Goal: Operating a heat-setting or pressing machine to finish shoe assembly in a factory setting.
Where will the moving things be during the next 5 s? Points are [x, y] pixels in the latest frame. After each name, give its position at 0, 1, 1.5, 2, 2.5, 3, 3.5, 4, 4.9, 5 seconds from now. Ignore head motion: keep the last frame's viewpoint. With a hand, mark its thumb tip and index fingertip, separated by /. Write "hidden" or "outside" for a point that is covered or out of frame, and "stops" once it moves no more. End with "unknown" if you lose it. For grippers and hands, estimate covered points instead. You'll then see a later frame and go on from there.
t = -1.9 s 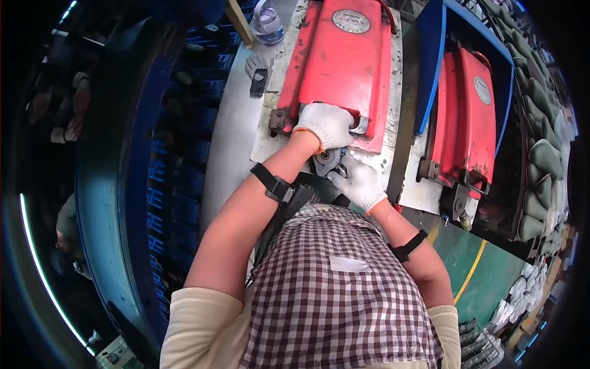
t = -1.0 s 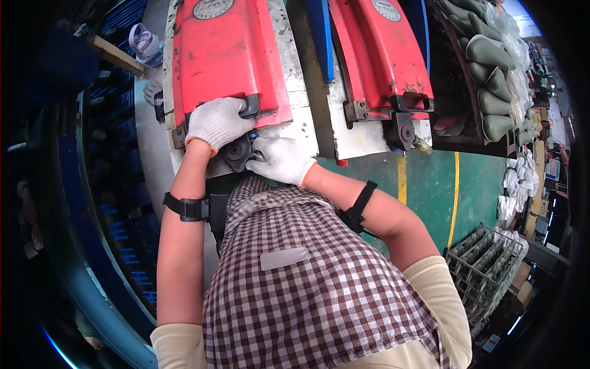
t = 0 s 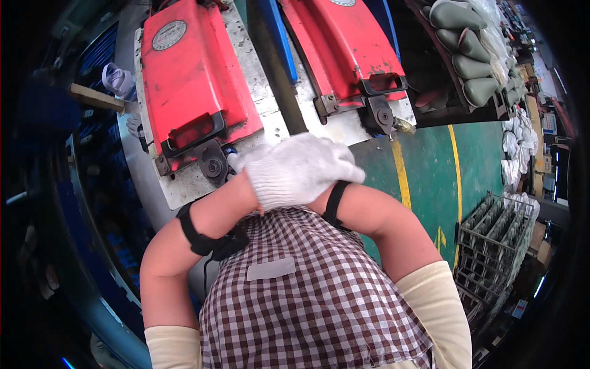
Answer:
red press lid with black handle: [187, 83] [187, 83] [187, 83] [183, 80] [183, 84] [176, 83] [116, 71] stops
metal cam latch with taped lever: [219, 166] [221, 165] [226, 166] [230, 167] [231, 177] [220, 176] stops
black shoe on green last: hidden hidden hidden hidden hidden hidden [192, 95] [144, 203] hidden hidden
left hand: [334, 179]/[356, 178] [336, 165]/[352, 159] [291, 154]/[309, 148] [228, 134]/[213, 138] [232, 131]/[219, 134] [168, 72]/[169, 48] [113, 172]/[95, 150] [137, 215]/[141, 201] [152, 294]/[157, 292] [151, 287]/[157, 283]
right hand: [234, 166]/[232, 150] [254, 166]/[257, 151] [251, 172]/[253, 157] [238, 173]/[245, 165] [220, 178]/[223, 192] [226, 141]/[239, 138] [192, 93]/[202, 64] [177, 191]/[164, 168] [239, 141]/[241, 137] [241, 140]/[244, 136]

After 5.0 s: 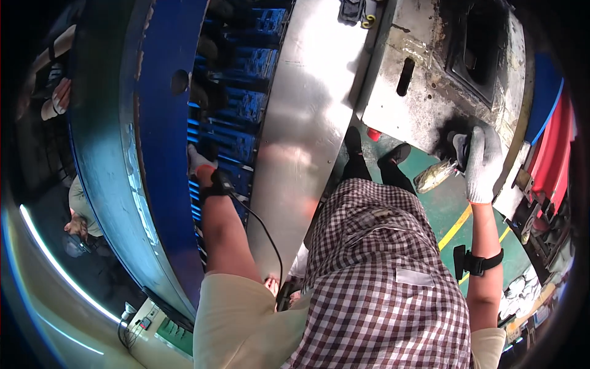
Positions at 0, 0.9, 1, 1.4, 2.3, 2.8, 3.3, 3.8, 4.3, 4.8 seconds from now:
red press lid with black handle: hidden hidden hidden hidden [502, 37] [487, 30] [500, 28] stops
red press lid with black handle: [555, 157] [555, 157] [555, 157] [555, 157] [555, 157] [555, 157] [555, 157] [558, 135] hidden hidden
metal cam latch with taped lever: [454, 159] [454, 159] [454, 159] [454, 159] [454, 159] [466, 163] [471, 154] stops
dark cam latch with taped lever: [523, 221] [523, 221] [523, 221] [523, 221] [523, 221] [523, 221] [521, 202] [512, 203] [521, 218] [521, 218]
black shoe on green last: [201, 150] [403, 71] [463, 74] [465, 38] hidden hidden hidden hidden hidden hidden
left hand: [180, 163]/[188, 161] [380, 143]/[362, 82] [434, 119]/[413, 47] unknown
right hand: [473, 131]/[473, 127] [424, 137]/[437, 70] [476, 98]/[483, 57] [453, 36]/[472, 20] [438, 181]/[421, 163] [434, 171]/[417, 177] [527, 204]/[527, 198] [503, 217]/[502, 215] [527, 154]/[532, 147] [554, 177]/[549, 155]

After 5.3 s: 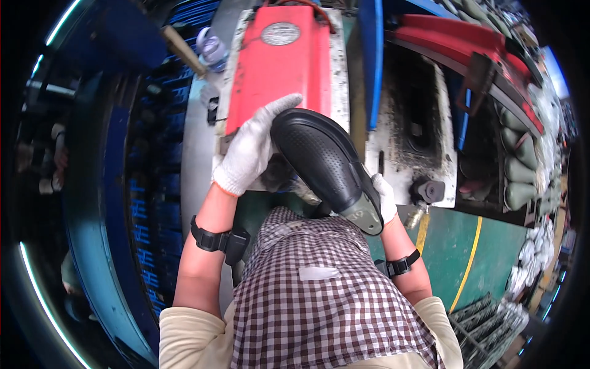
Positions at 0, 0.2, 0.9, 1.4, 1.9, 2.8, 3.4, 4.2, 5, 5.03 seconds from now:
red press lid with black handle: [470, 60] [470, 60] [470, 60] [470, 60] [470, 60] [470, 60] [470, 60] [470, 60] [503, 84] [502, 84]
black shoe on green last: [327, 166] [297, 185] [225, 206] [161, 206] [146, 201] [149, 194] [149, 194] hidden hidden hidden
black shoe on green last: hidden hidden hidden hidden hidden [155, 261] [166, 255] [386, 141] [427, 111] [427, 110]
left hand: [275, 112]/[297, 100] [270, 180]/[255, 116] [197, 190]/[182, 174] [177, 212]/[196, 193] [155, 194]/[149, 202] [163, 265]/[173, 269] [164, 262]/[167, 258] [335, 150]/[310, 85] [529, 76]/[530, 55] [527, 75]/[531, 58]
right hand: [377, 175]/[347, 161] [353, 178]/[326, 166] [295, 184]/[276, 181] [202, 202]/[205, 187] [318, 177]/[314, 161] [327, 175]/[325, 159] [328, 174]/[328, 157] [386, 178]/[401, 143] [418, 128]/[431, 108] [419, 129]/[432, 108]

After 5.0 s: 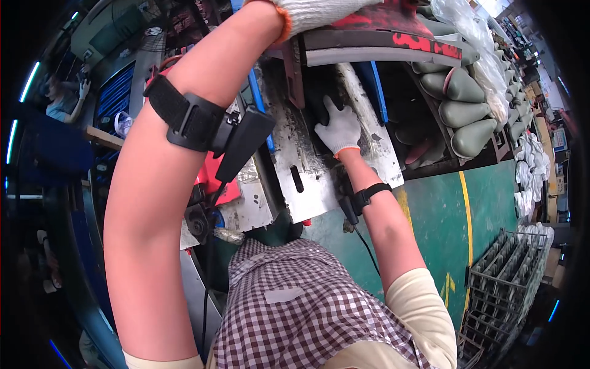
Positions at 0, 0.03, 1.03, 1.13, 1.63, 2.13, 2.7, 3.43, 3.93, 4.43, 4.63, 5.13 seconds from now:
red press lid with black handle: [210, 166] [210, 166] [210, 166] [210, 166] [210, 166] [142, 161] [143, 161] [144, 161] [143, 162] [148, 163] stops
red press lid with black handle: [383, 28] [382, 28] [322, 92] [322, 96] [323, 92] stops
dark cam latch with taped lever: [348, 212] [348, 212] [355, 193] [358, 192] [365, 184] [368, 179] [370, 174] [372, 175] [373, 172] [376, 168] stops
left hand: outside outside [338, 164]/[349, 153] [334, 168]/[345, 159] [323, 178]/[339, 160] [201, 209]/[196, 199] [217, 201]/[208, 198] [218, 200]/[210, 195] [217, 201]/[210, 195] [221, 197]/[214, 192] stops
right hand: [321, 126]/[328, 97] [322, 126]/[329, 97] [359, 216]/[346, 216] [368, 213]/[354, 216] [399, 184]/[404, 180] [382, 159]/[386, 163] [385, 156]/[390, 159] [386, 155]/[391, 158] [388, 155]/[392, 156] [391, 152]/[396, 152] stops

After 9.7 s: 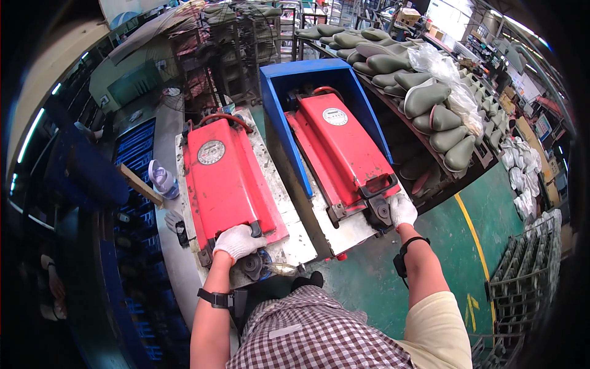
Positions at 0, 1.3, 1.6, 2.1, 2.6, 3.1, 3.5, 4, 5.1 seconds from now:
red press lid with black handle: [226, 184] [229, 184] [223, 190] [213, 189] [197, 148] [197, 148] hidden hidden hidden
metal cam latch with taped lever: [262, 266] [258, 266] [253, 277] [254, 272] stops
black shoe on green last: hidden hidden hidden hidden [230, 179] [184, 284] [149, 317] [150, 312] hidden
black shoe on green last: hidden hidden hidden hidden hidden hidden hidden [164, 352] [187, 273]
left hand: [264, 242]/[253, 246] [265, 241]/[252, 246] [266, 241]/[251, 243] [236, 206]/[230, 197] [188, 208]/[175, 177] [177, 293]/[179, 284] [154, 311]/[155, 314] [153, 339]/[159, 347] [191, 305]/[190, 286]
right hand: [394, 196]/[396, 199] [271, 276]/[274, 273] [256, 295]/[268, 305] [255, 279]/[256, 280] [226, 209]/[237, 179] [222, 272]/[214, 252] [244, 256]/[239, 249] [252, 255]/[250, 251] [200, 291]/[197, 261]

